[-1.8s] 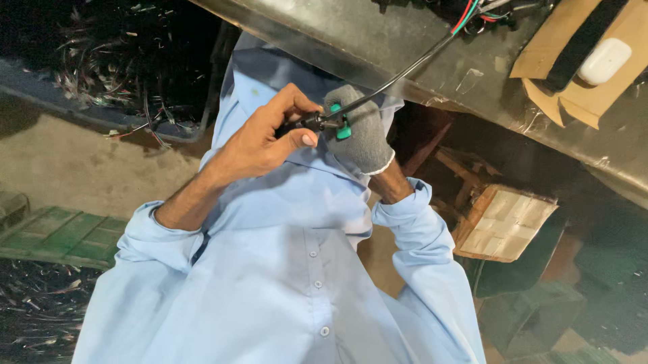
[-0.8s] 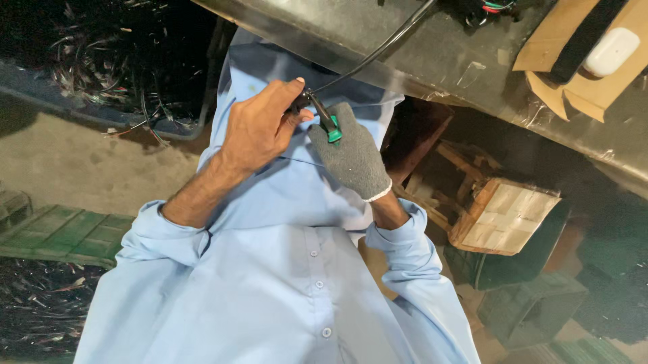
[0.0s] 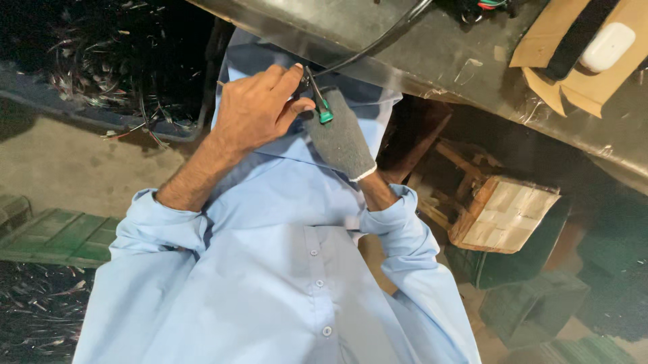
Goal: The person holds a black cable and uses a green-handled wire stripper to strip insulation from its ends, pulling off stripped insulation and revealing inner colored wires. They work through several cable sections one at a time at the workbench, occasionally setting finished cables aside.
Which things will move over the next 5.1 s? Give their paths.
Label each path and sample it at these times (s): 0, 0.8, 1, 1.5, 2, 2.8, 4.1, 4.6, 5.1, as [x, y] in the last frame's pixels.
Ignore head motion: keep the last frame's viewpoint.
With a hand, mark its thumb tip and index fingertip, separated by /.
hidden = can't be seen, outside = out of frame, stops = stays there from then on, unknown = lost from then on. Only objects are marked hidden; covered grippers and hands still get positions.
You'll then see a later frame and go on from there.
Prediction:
green-handled pliers: [322, 107] [328, 112] [319, 113] [397, 23] [410, 25] stops
black cable with connector: [373, 45] [394, 52] [386, 43] hidden hidden hidden hidden hidden hidden
black cable with connector: hidden hidden hidden hidden hidden [320, 96] [343, 24] [353, 23] [347, 44]
left hand: [311, 105]/[300, 70] [321, 102]/[306, 73] [296, 101]/[280, 76] [191, 6]/outside unknown
right hand: [307, 112]/[322, 100] [309, 116]/[319, 103] [305, 117]/[313, 97] [362, 34]/outside [457, 55]/[512, 38] [345, 130]/[343, 108] [324, 101]/[319, 100] [332, 103]/[327, 102] [375, 108]/[368, 102]

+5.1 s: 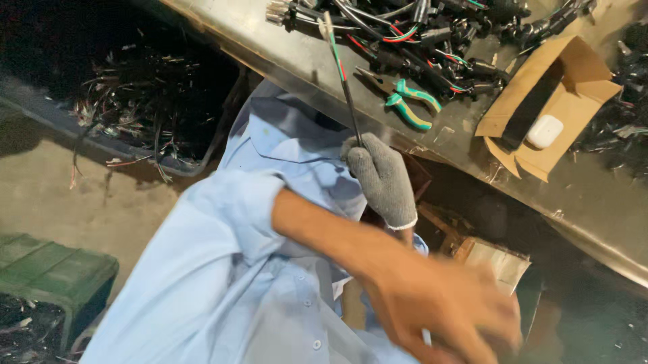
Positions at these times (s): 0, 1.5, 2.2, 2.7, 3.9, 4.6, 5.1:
green-handled pliers: [398, 96] [398, 96] [398, 96] [393, 109] [333, 164] [329, 174] [321, 177]
black cable with connector: [351, 106] [403, 150] [390, 142] [384, 80] [379, 141] [372, 138] [363, 134]
left hand: outside [325, 171]/[332, 158] [320, 176]/[332, 160] [328, 119]/[324, 91] [313, 183]/[311, 159] [307, 171]/[309, 158] [309, 166]/[308, 141]
right hand: [370, 156]/[365, 152] [324, 172]/[335, 160] [330, 169]/[333, 165] [358, 131]/[404, 103] [322, 167]/[327, 144] [315, 176]/[323, 161] [308, 181]/[322, 178]

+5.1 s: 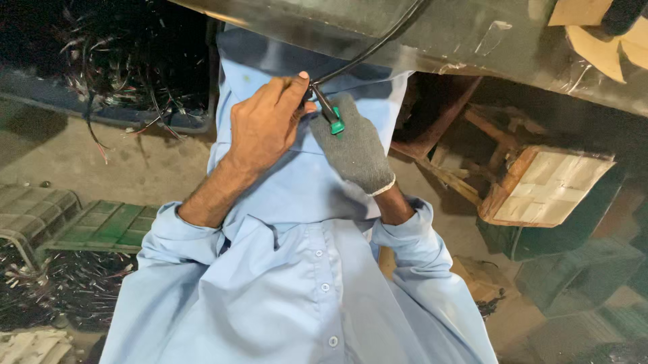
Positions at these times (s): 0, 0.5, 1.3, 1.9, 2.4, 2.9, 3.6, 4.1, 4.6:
green-handled pliers: [331, 116] [329, 106] [372, 63] [398, 3] [413, 13] [436, 28] stops
black cable with connector: [375, 48] [371, 50] [65, 36] hidden hidden hidden hidden hidden hidden
black cable with connector: hidden hidden hidden hidden [395, 46] [319, 129] [366, 69] [421, 137] [400, 84]
left hand: [313, 107]/[304, 75] [313, 97]/[302, 62] [186, 63]/[108, 38] unknown
right hand: [317, 124]/[334, 115] [314, 116]/[333, 103] [345, 68]/[370, 33] [373, 7]/outside [363, 86]/[403, 50] [340, 135]/[336, 123] [340, 111]/[330, 108] [330, 126]/[334, 110] [327, 127]/[341, 106]

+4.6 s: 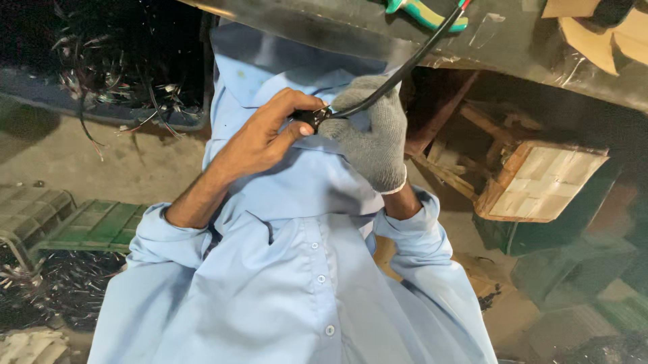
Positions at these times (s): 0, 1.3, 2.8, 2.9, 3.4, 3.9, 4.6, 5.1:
green-handled pliers: [410, 7] [388, 99] [338, 103] [335, 100] [327, 91] [336, 91] outside outside
black cable with connector: [395, 79] [404, 35] [384, 13] [388, 14] [394, 14] [389, 25] hidden hidden
left hand: [309, 128]/[316, 108] [321, 106]/[308, 61] [316, 93]/[299, 59] [315, 88]/[302, 58] [310, 76]/[303, 47] [310, 80]/[309, 63] [154, 22]/outside outside
right hand: [322, 123]/[336, 101] [357, 71]/[368, 62] [322, 113]/[336, 96] [321, 109]/[336, 94] [311, 98]/[328, 81] [316, 93]/[327, 76] [345, 9]/outside outside

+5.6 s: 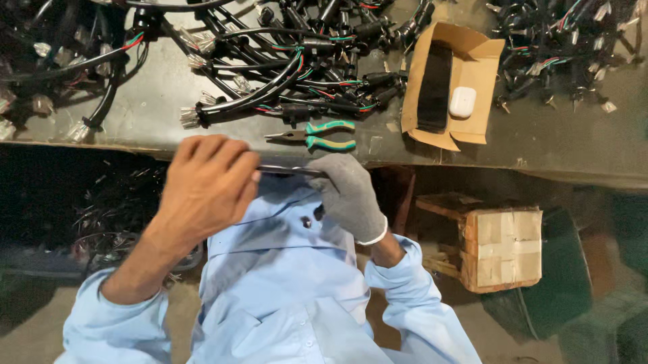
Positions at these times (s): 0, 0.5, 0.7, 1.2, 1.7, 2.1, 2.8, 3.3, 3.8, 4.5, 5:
green-handled pliers: [312, 135] [312, 135] [312, 135] [312, 135] [312, 135] [312, 135] [317, 179] [292, 197] [297, 204] [300, 208] [300, 210]
black cable with connector: [294, 171] [282, 193] [271, 201] [326, 165] [344, 166] [334, 152] [311, 129] [323, 145] [329, 158] [324, 163] [319, 165]
left hand: [263, 179]/[261, 162] [229, 186]/[216, 183] [219, 184]/[210, 184] [278, 210]/[279, 195] [291, 207]/[295, 197] [298, 200]/[299, 187] [276, 194]/[262, 161] [279, 206]/[271, 187] [270, 208]/[275, 202] [277, 215]/[268, 201] [267, 210]/[272, 206]
right hand: [312, 180]/[308, 167] [286, 209]/[287, 193] [280, 214]/[276, 202] [288, 202]/[284, 197] [285, 215]/[290, 205] [288, 196]/[292, 187] [311, 164]/[315, 150] [283, 202]/[285, 186] [288, 209]/[286, 193] [293, 215]/[291, 198] [291, 218]/[295, 206]

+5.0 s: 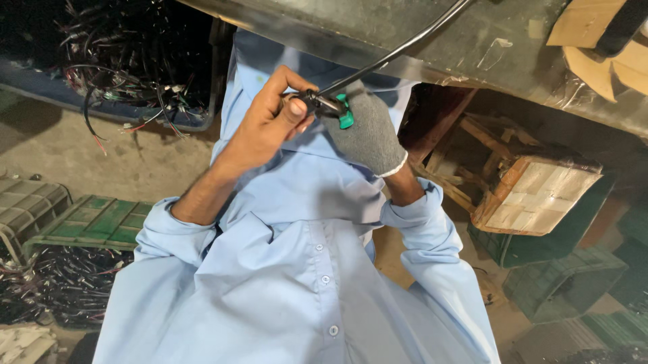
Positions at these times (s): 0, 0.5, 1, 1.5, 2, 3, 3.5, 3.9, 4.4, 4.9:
green-handled pliers: [340, 110] [334, 116] [327, 101] [341, 107] [336, 101] [362, 78] outside [409, 0] stops
black cable with connector: [390, 57] [376, 52] [380, 45] [397, 52] [396, 49] [108, 58] hidden hidden hidden hidden
black cable with connector: hidden hidden hidden hidden hidden hidden hidden hidden [338, 98] [299, 68]
left hand: [302, 106]/[309, 97] [319, 105]/[306, 75] [311, 85]/[303, 57] [317, 102]/[313, 86] [329, 101]/[313, 67] [203, 48]/[157, 33] unknown
right hand: [326, 115]/[335, 100] [317, 123]/[334, 110] [308, 109]/[324, 90] [322, 109]/[332, 89] [316, 101]/[325, 86] [348, 87]/[362, 51] [360, 6]/outside [447, 2]/outside [350, 112]/[347, 102] [347, 108]/[346, 89]

